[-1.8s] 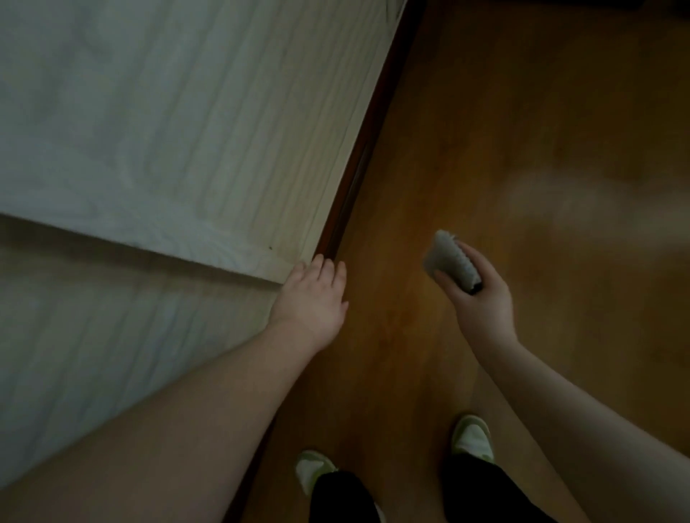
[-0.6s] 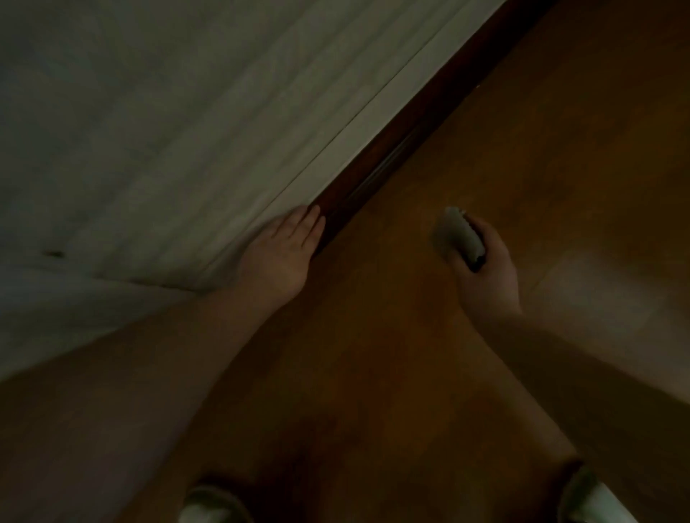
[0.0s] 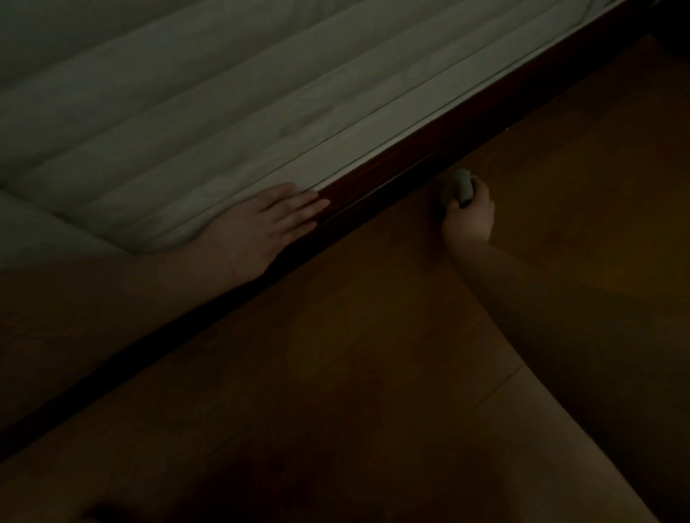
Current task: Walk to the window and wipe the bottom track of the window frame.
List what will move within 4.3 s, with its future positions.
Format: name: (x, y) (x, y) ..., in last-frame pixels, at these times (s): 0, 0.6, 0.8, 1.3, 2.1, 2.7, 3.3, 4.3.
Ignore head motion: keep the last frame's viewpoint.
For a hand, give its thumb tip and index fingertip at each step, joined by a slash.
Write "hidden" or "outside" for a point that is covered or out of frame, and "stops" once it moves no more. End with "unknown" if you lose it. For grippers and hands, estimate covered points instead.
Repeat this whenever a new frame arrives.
gray cleaning cloth: (457, 189) (438, 176) (378, 219) (323, 281) (453, 157) (325, 243) (408, 227) (399, 179)
left hand: (292, 243)/(324, 208) (296, 237)/(320, 188) (298, 236)/(322, 183) (300, 238)/(318, 181) (308, 222)/(340, 178) (316, 215)/(341, 177) (308, 216)/(333, 178) (309, 218)/(337, 177)
right hand: (456, 198)/(475, 175) (431, 190)/(446, 167) (372, 240)/(387, 211) (326, 296)/(337, 265) (449, 171)/(465, 148) (318, 265)/(329, 230) (410, 240)/(424, 223) (389, 198)/(403, 169)

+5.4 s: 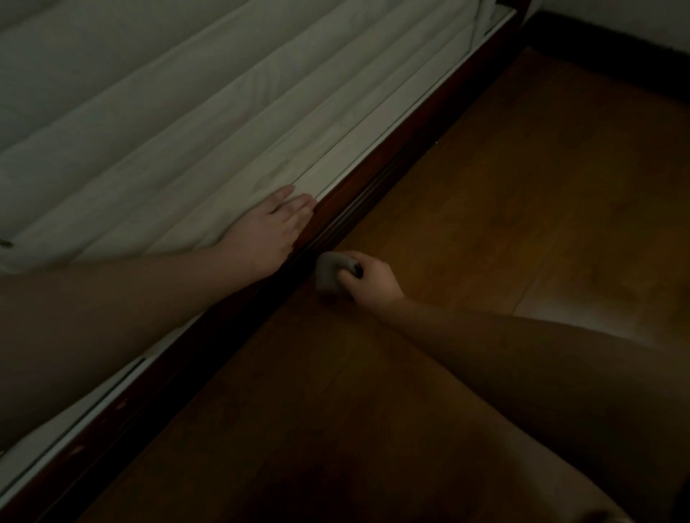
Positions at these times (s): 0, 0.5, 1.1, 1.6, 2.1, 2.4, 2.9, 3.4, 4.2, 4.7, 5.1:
gray cleaning cloth: (335, 272) (453, 164) (462, 190) (459, 192) (480, 163) (488, 105) (449, 135) (394, 198) (459, 103) (384, 202) (480, 117)
left hand: (296, 243)/(314, 203) (332, 216)/(346, 177) (368, 173)/(384, 139) (391, 162)/(402, 130) (387, 165)/(401, 126) (385, 166)/(398, 123) (388, 163)/(399, 123) stops
right hand: (340, 272)/(335, 254) (452, 171)/(453, 149) (467, 209)/(470, 179) (461, 213)/(468, 178) (481, 177)/(493, 148) (492, 120)/(498, 94) (450, 153)/(454, 126) (401, 213)/(399, 186) (455, 125)/(459, 100) (390, 220)/(380, 192) (484, 132)/(488, 109)

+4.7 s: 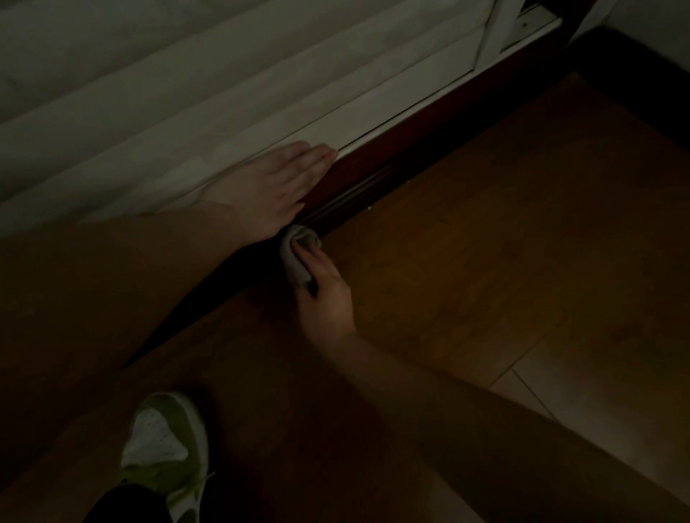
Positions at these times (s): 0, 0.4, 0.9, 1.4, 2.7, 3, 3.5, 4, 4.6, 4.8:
gray cleaning cloth: (299, 254) (464, 163) (421, 146) (286, 266) (528, 225) (530, 215) (479, 192) (498, 124) (390, 197) (370, 213)
left hand: (306, 201)/(325, 150) (307, 205)/(329, 154) (307, 207)/(328, 160) (306, 204)/(328, 155) (406, 144)/(436, 95) (405, 146)/(440, 99) (417, 146)/(451, 87) (414, 140)/(455, 89) (420, 138)/(452, 83) (418, 141)/(449, 86)
right hand: (300, 281)/(297, 241) (462, 187)/(479, 155) (415, 174)/(424, 140) (297, 295)/(286, 256) (525, 226)/(531, 202) (536, 221)/(557, 199) (471, 216)/(494, 186) (487, 147)/(508, 123) (382, 225)/(396, 193) (365, 235)/(376, 208)

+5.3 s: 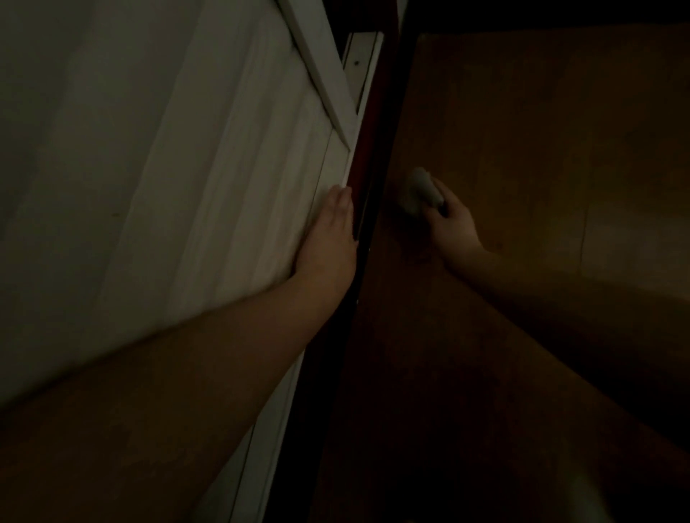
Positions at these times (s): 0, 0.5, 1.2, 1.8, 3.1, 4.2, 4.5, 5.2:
gray cleaning cloth: (420, 192) (380, 209) (390, 284) (387, 124) (420, 259) (448, 205) (469, 165) (416, 75)
left hand: (352, 258)/(357, 212) (351, 229)/(351, 185) (351, 230)/(351, 185) (353, 229)/(354, 184) (371, 146)/(355, 106) (368, 100)/(356, 71) stops
right hand: (427, 204)/(432, 177) (387, 232)/(378, 199) (404, 297)/(394, 274) (397, 147)/(390, 112) (431, 282)/(427, 239) (457, 217)/(460, 187) (474, 176)/(478, 150) (423, 93)/(422, 67)

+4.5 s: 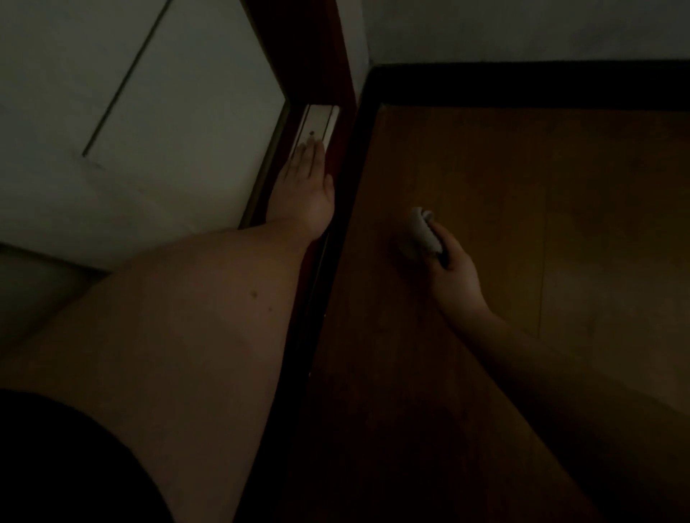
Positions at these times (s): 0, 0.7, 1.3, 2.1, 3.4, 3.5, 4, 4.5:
gray cleaning cloth: (423, 235) (374, 143) (351, 248) (375, 262) (356, 196) (350, 211) (340, 278) (380, 142)
right hand: (427, 248)/(432, 221) (381, 160)/(380, 135) (355, 272)/(351, 243) (372, 261)/(378, 251) (358, 215)/(352, 183) (354, 233)/(344, 201) (338, 297)/(331, 267) (372, 154)/(381, 128)

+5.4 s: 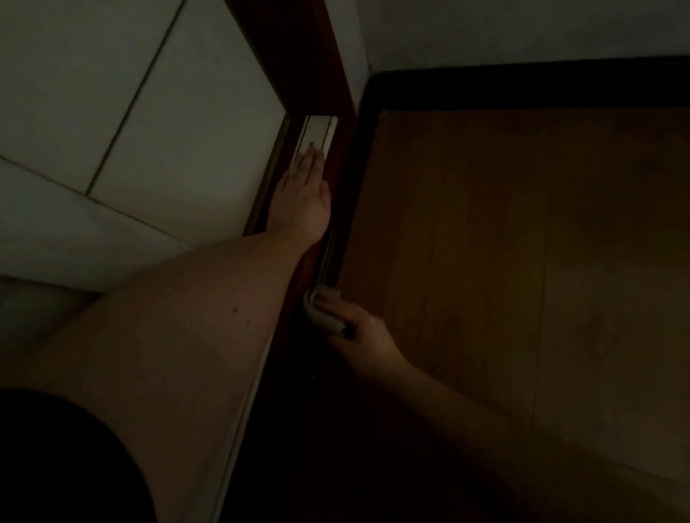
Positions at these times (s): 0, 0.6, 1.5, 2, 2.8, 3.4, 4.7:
gray cleaning cloth: (322, 312) (477, 219) (398, 116) (387, 102) (368, 195) (385, 190) (350, 236)
left hand: (321, 180)/(315, 149) (342, 154)/(330, 119) (340, 152)/(327, 119) stops
right hand: (323, 332)/(316, 302) (486, 216)/(484, 205) (400, 116)/(409, 100) (382, 111)/(386, 92) (362, 206)/(362, 187) (387, 193)/(390, 182) (347, 254)/(343, 234)

